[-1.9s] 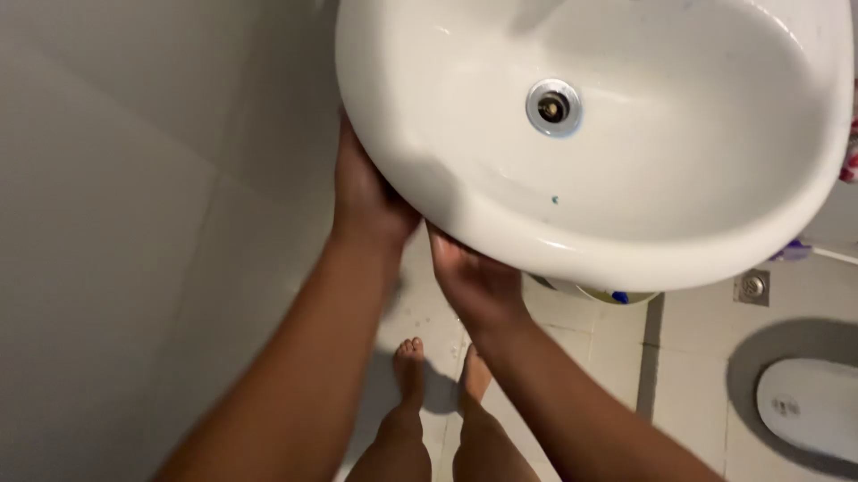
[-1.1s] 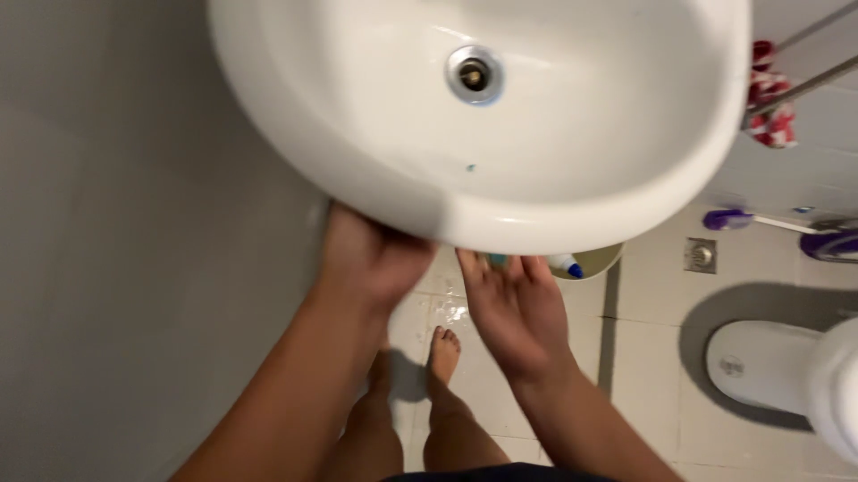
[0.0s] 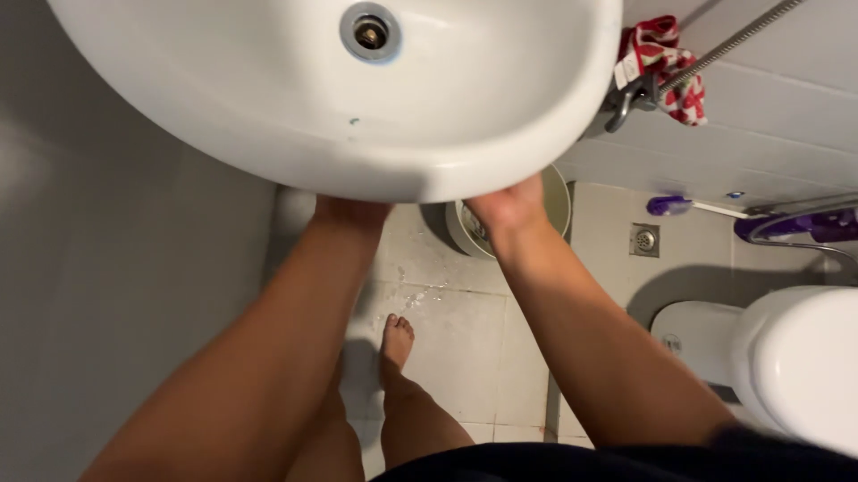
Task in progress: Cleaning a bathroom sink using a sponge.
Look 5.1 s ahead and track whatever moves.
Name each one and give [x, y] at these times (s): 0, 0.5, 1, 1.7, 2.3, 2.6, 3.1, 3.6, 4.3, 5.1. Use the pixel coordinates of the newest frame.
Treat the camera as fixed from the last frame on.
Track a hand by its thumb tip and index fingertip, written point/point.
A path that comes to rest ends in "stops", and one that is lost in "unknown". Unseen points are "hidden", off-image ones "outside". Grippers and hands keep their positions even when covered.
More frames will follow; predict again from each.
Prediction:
teal and yellow-brown sponge: hidden [531, 217] [577, 175] [613, 131] [674, 31] [672, 65] [595, 198] hidden hidden hidden
left hand: [340, 147]/[367, 125] [359, 176]/[406, 147] [415, 180]/[443, 149] [477, 148]/[507, 123] [534, 114]/[558, 82] [524, 126]/[554, 96] [476, 204]/[507, 180] [333, 156]/[360, 135] [224, 103]/[264, 92] [111, 69]/[169, 46]
right hand: [515, 124]/[485, 100] [572, 180]/[519, 148] [617, 139]/[554, 118] [717, 91]/[630, 64] outside [733, 31]/[648, 14] [660, 154]/[599, 137] [507, 135]/[466, 117] [392, 154]/[364, 130] [327, 156]/[298, 133]

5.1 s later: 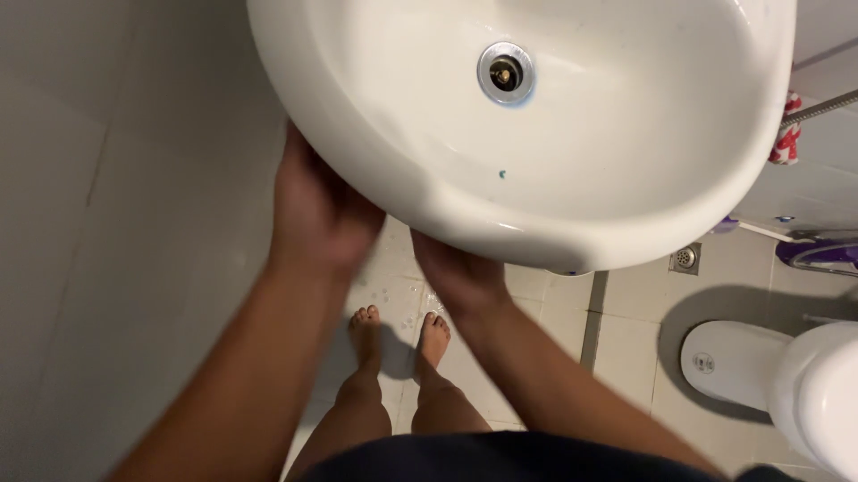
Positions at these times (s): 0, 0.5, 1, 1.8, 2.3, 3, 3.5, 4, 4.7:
teal and yellow-brown sponge: hidden hidden hidden [250, 97] outside outside [308, 171] [429, 225] [570, 288]
left hand: [302, 118]/[357, 94] [290, 66]/[339, 52] [215, 58]/[265, 25] [232, 139]/[229, 60] outside outside [225, 60]/[318, 42] [299, 105]/[349, 78] [489, 195]/[516, 184]
right hand: [480, 214]/[453, 187] [464, 201]/[431, 177] [401, 197]/[372, 170] [367, 144]/[335, 110] [309, 45]/[259, 7] [337, 110]/[274, 71] [398, 197]/[367, 166] [450, 215]/[422, 195] [638, 284]/[594, 260]

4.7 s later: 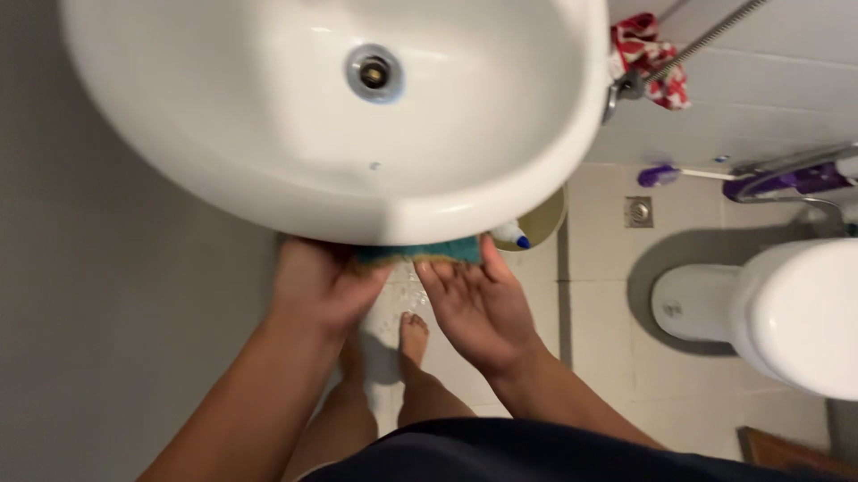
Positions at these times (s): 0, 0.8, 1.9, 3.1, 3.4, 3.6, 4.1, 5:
teal and yellow-brown sponge: [418, 252] [661, 217] [352, 270] [602, 124] outside outside [687, 33] [477, 196]
left hand: [315, 185]/[348, 170] [523, 289]/[555, 279] [371, 292]/[343, 280] [565, 188]/[598, 119] [638, 23]/outside outside [682, 54]/outside [490, 268]/[488, 253]
right hand: [484, 236]/[438, 222] [722, 199]/[648, 183] [379, 292]/[378, 224] [598, 166]/[605, 106] outside outside [675, 34]/outside [500, 217]/[482, 197]

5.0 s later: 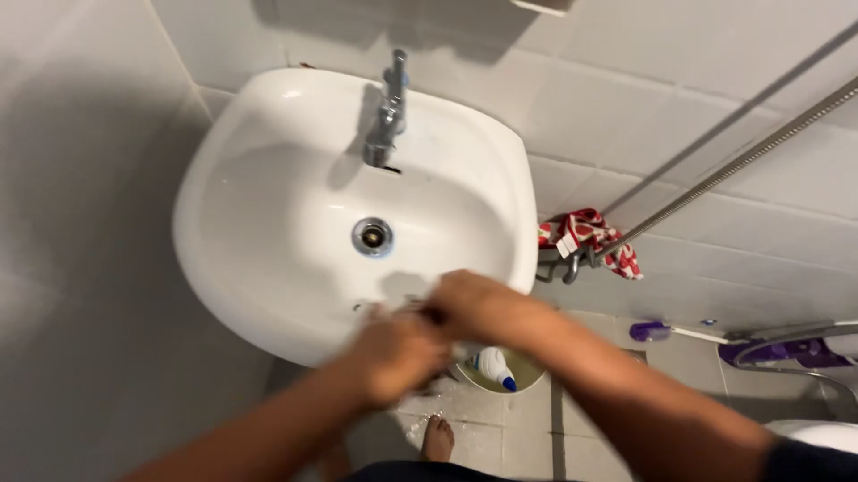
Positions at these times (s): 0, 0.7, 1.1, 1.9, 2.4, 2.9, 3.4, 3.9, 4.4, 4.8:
teal and yellow-brown sponge: [429, 321] [242, 305] [310, 331] [186, 240] [175, 263] [241, 109] [246, 98] [235, 108] [193, 144] [251, 78]
left hand: [434, 368]/[436, 359] [232, 363]/[245, 346] [300, 358]/[300, 322] [175, 235]/[165, 230] [167, 262]/[169, 238] [232, 100]/[231, 104] [239, 79]/[247, 78] [236, 99]/[241, 91] [200, 158]/[205, 131] [261, 98]/[263, 64]
right hand: [439, 336]/[432, 322] [245, 330]/[262, 298] [300, 351]/[315, 316] [203, 245]/[225, 229] [200, 263]/[216, 257] [247, 117]/[251, 103] [242, 106]/[263, 96] [242, 134]/[250, 107] [212, 181]/[210, 156] [238, 130]/[248, 83]

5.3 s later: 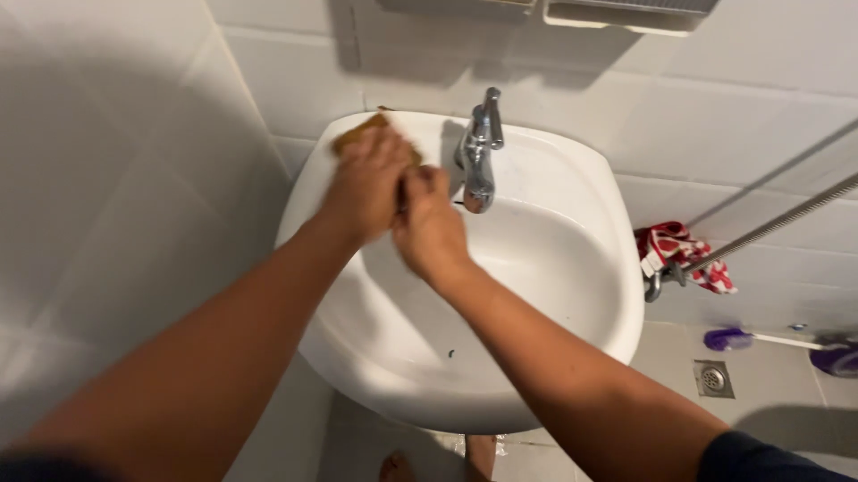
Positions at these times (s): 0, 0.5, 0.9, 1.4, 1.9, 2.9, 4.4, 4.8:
teal and yellow-brown sponge: [374, 147] [353, 188] [415, 143] [345, 307] [450, 351] [490, 300] [510, 276] [499, 390]
left hand: [398, 188]/[404, 142] [382, 222]/[382, 176] [417, 189]/[438, 152] [364, 328]/[360, 307] [429, 372]/[420, 372] [507, 347]/[504, 338] [529, 336]/[522, 342] [489, 393]/[478, 398]
right hand: [397, 218]/[398, 176] [400, 260]/[390, 212] [423, 243]/[427, 186] [393, 335]/[373, 324] [452, 368]/[455, 368] [522, 335]/[521, 328] [540, 332]/[541, 302] [508, 401]/[511, 399]

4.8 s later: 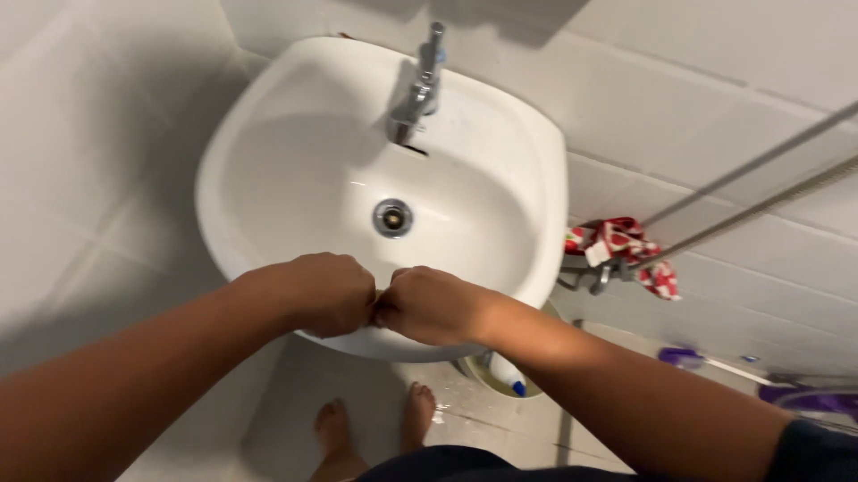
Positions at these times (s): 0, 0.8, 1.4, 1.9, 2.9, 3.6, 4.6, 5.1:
teal and yellow-brown sponge: [377, 305] [230, 213] [239, 273] [386, 306] [527, 149] [518, 109] [568, 153] [540, 122]
left hand: [367, 306]/[360, 311] [233, 223]/[245, 215] [232, 265]/[245, 261] [373, 326]/[391, 309] [517, 157]/[521, 148] [512, 123]/[510, 123] [583, 182]/[590, 175] [559, 126]/[551, 124]
right hand: [375, 311]/[388, 317] [229, 241]/[246, 252] [229, 290]/[237, 270] [393, 318]/[390, 304] [525, 154]/[520, 131] [527, 140]/[521, 126] [592, 199]/[593, 189] [558, 150]/[559, 138]

